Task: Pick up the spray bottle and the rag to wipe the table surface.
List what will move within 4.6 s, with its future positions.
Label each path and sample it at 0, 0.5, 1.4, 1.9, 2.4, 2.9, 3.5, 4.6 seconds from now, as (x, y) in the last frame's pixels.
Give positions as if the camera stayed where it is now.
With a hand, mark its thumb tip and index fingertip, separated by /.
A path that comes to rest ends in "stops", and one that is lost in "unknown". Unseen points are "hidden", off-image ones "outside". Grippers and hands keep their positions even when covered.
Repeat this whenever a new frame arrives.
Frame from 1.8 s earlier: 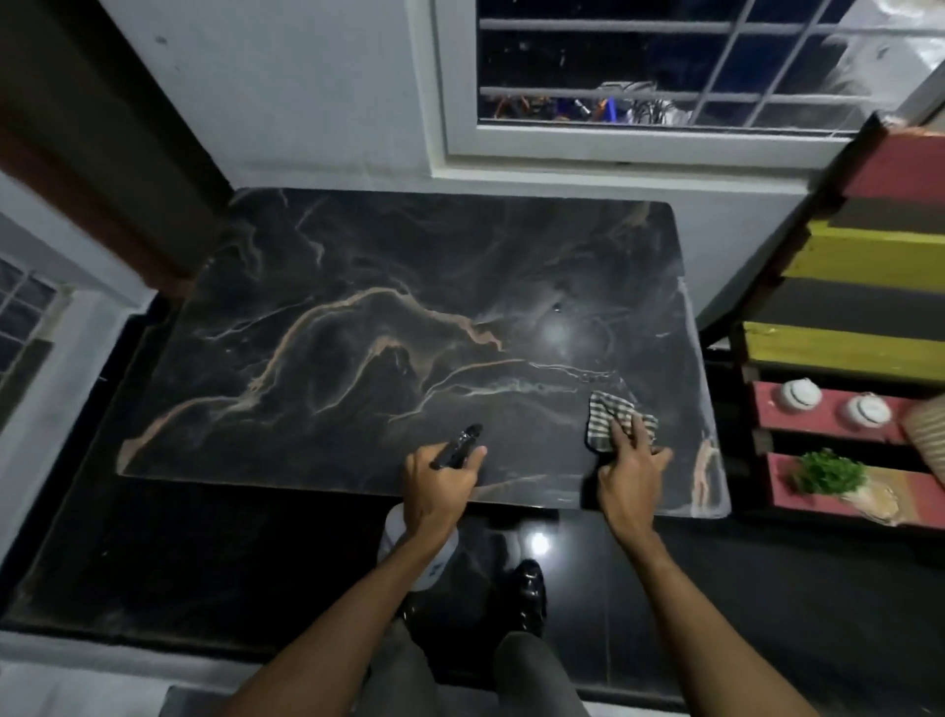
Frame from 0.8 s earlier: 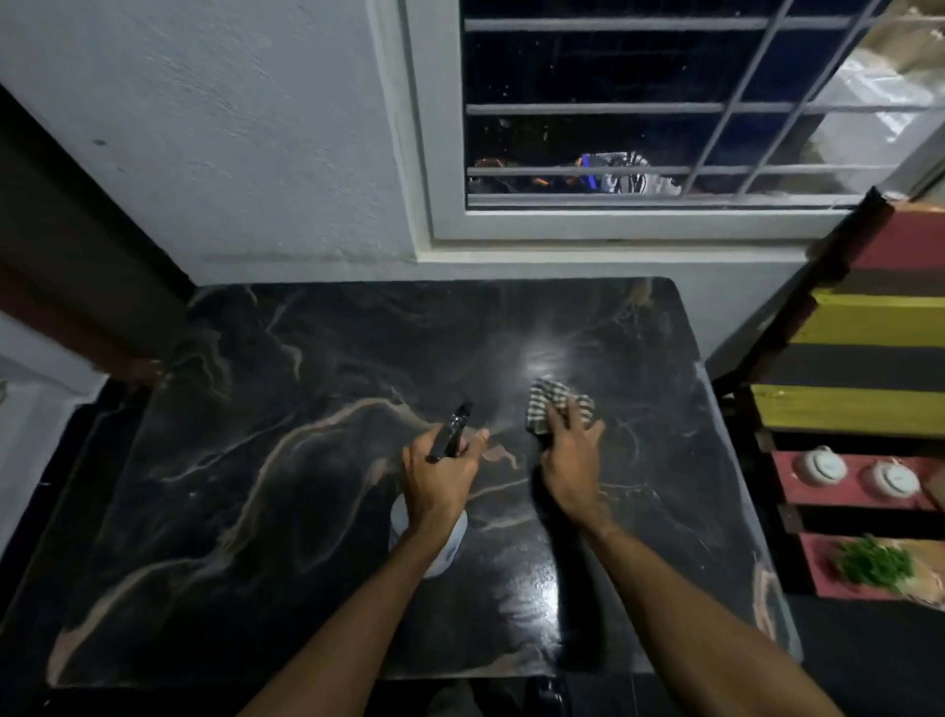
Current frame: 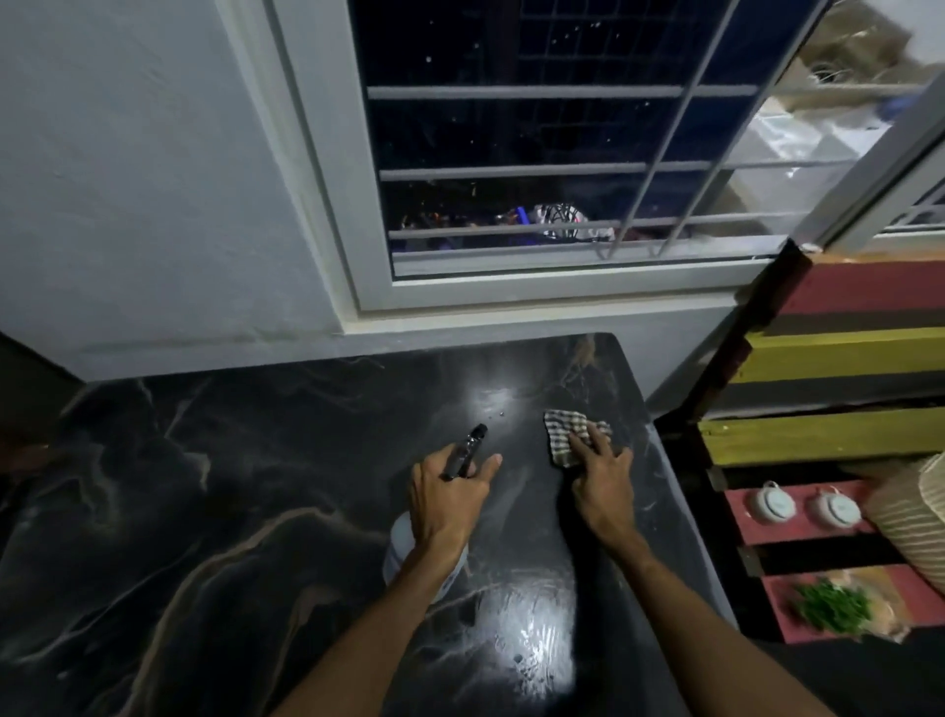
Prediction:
spray bottle with black nozzle: (433, 529) (466, 478) (313, 444) (485, 434) (608, 536) (586, 688) outside outside
checkered rag: (576, 438) (592, 365) (364, 365) (589, 334) (638, 442) (631, 532) (505, 631) (737, 620)
left hand: (496, 455)/(472, 482) (493, 395)/(489, 428) (349, 362)/(340, 380) (525, 369)/(513, 392) (640, 450)/(629, 483) (622, 574)/(608, 621) (509, 707)/outside outside
right hand: (588, 488)/(572, 440) (592, 408)/(582, 375) (395, 398)/(363, 367) (605, 366)/(587, 333) (678, 479)/(635, 442) (659, 585)/(618, 532) (523, 695)/(485, 648) (769, 660)/(728, 610)

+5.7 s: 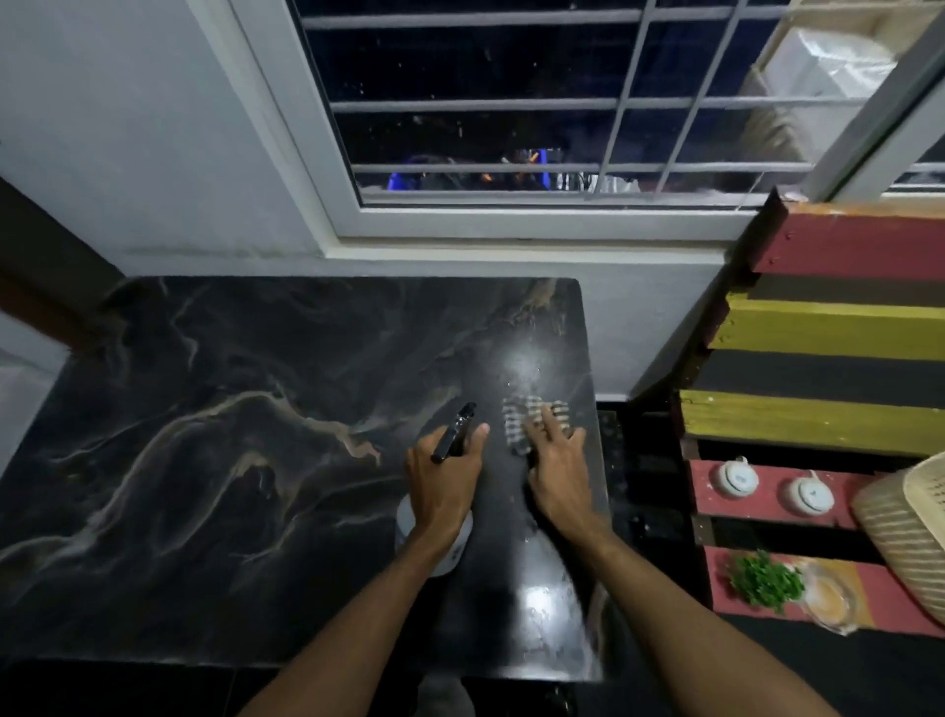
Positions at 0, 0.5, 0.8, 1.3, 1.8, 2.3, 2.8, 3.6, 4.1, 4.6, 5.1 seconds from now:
spray bottle with black nozzle: (437, 512) (345, 381) (328, 353) (349, 367) (290, 519) (122, 575) (178, 638) (466, 603) (415, 491) (363, 377) (381, 376)
checkered rag: (534, 423) (492, 323) (404, 299) (532, 316) (486, 436) (270, 501) (294, 608) (563, 527) (522, 422) (462, 322) (532, 334)
left hand: (482, 427)/(462, 464) (391, 318)/(363, 342) (370, 293)/(356, 314) (394, 307)/(377, 335) (335, 430)/(318, 468) (163, 478)/(150, 520) (230, 541)/(214, 577) (515, 518)/(500, 558) (456, 416)/(442, 451) (396, 319)/(383, 346) (417, 320)/(406, 347)
right hand: (548, 468)/(528, 420) (495, 360)/(485, 325) (423, 326)/(403, 297) (533, 358)/(526, 319) (496, 480)/(478, 433) (272, 543)/(256, 499) (307, 662)/(278, 610) (570, 578)/(558, 524) (529, 461)/(515, 412) (468, 356)/(458, 321) (541, 373)/(526, 334)

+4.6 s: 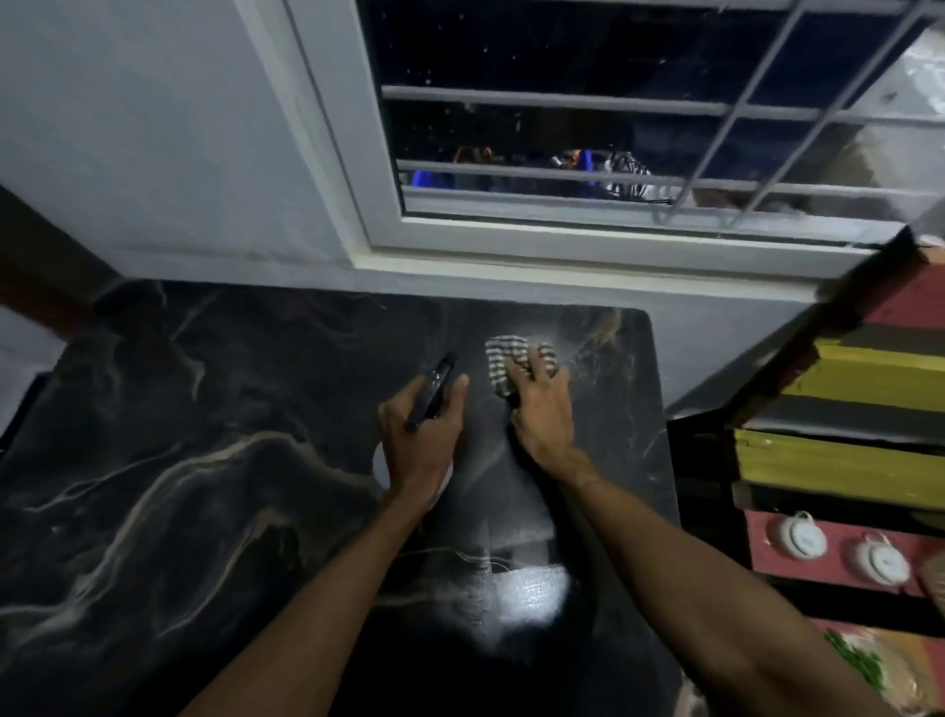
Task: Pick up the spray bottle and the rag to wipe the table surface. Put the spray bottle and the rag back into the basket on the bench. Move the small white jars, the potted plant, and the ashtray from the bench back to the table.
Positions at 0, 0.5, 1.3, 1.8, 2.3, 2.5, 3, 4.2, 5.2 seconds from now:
spray bottle with black nozzle: (416, 451) (441, 454) outside outside outside outside outside stops
checkered rag: (518, 364) (602, 384) outside outside outside outside outside stops
small white jar: (800, 537) (800, 537) (800, 537) (800, 537) (800, 537) (800, 537) (800, 537) (765, 511) (254, 413)
small white jar: (879, 560) (879, 560) (879, 560) (879, 560) (879, 560) (879, 560) (879, 560) (887, 538) (450, 430)
left hand: (459, 379)/(443, 413) (488, 383)/(473, 418) outside outside outside outside (933, 554)/outside (814, 540)/(791, 497) (273, 432)/(204, 373)
right hand: (525, 407)/(513, 362) (613, 434)/(594, 383) outside outside outside outside outside (872, 552)/(917, 530) (415, 439)/(437, 424)

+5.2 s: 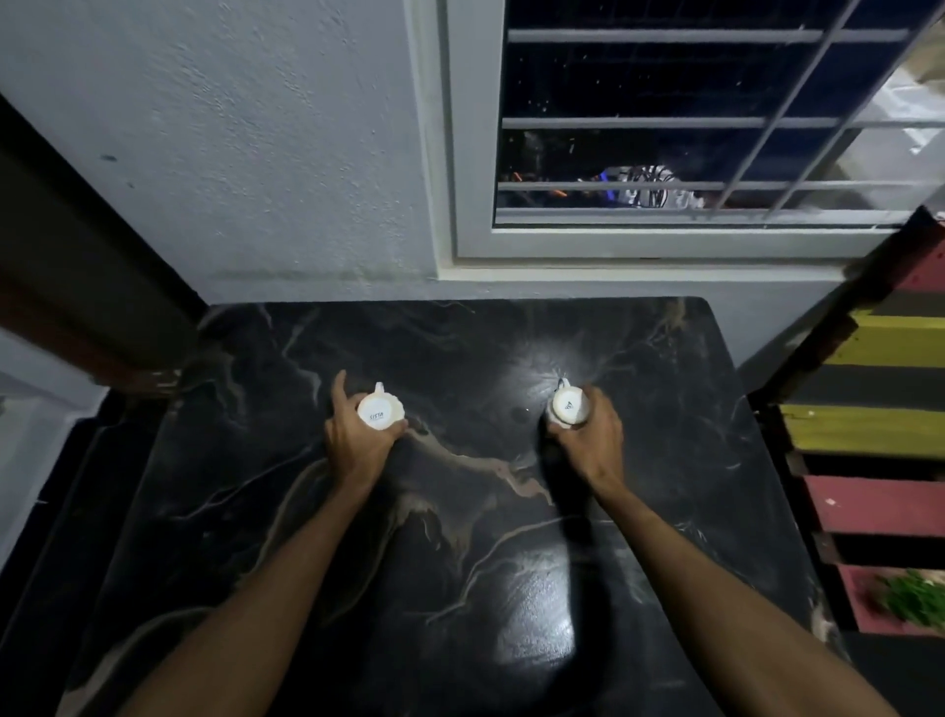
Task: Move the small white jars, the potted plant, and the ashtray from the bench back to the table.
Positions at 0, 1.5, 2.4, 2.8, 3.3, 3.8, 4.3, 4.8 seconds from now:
small green potted plant: (912, 599) (912, 599) (911, 599) (926, 598) (909, 519) (511, 425) (469, 360) (472, 351)
clear glass ashtray: outside outside outside outside outside (611, 523) (495, 511) (482, 514)
left hand: (409, 423)/(342, 374) (729, 474)/(708, 415) (939, 649)/(897, 573) outside/(942, 586) outside/(904, 509) (526, 478)/(499, 428) (473, 399)/(459, 361) (481, 385)/(464, 353)
right hand: (547, 413)/(567, 398) (841, 512)/(858, 483) outside outside outside (656, 540)/(650, 531) (525, 512)/(519, 507) (513, 529)/(509, 497)

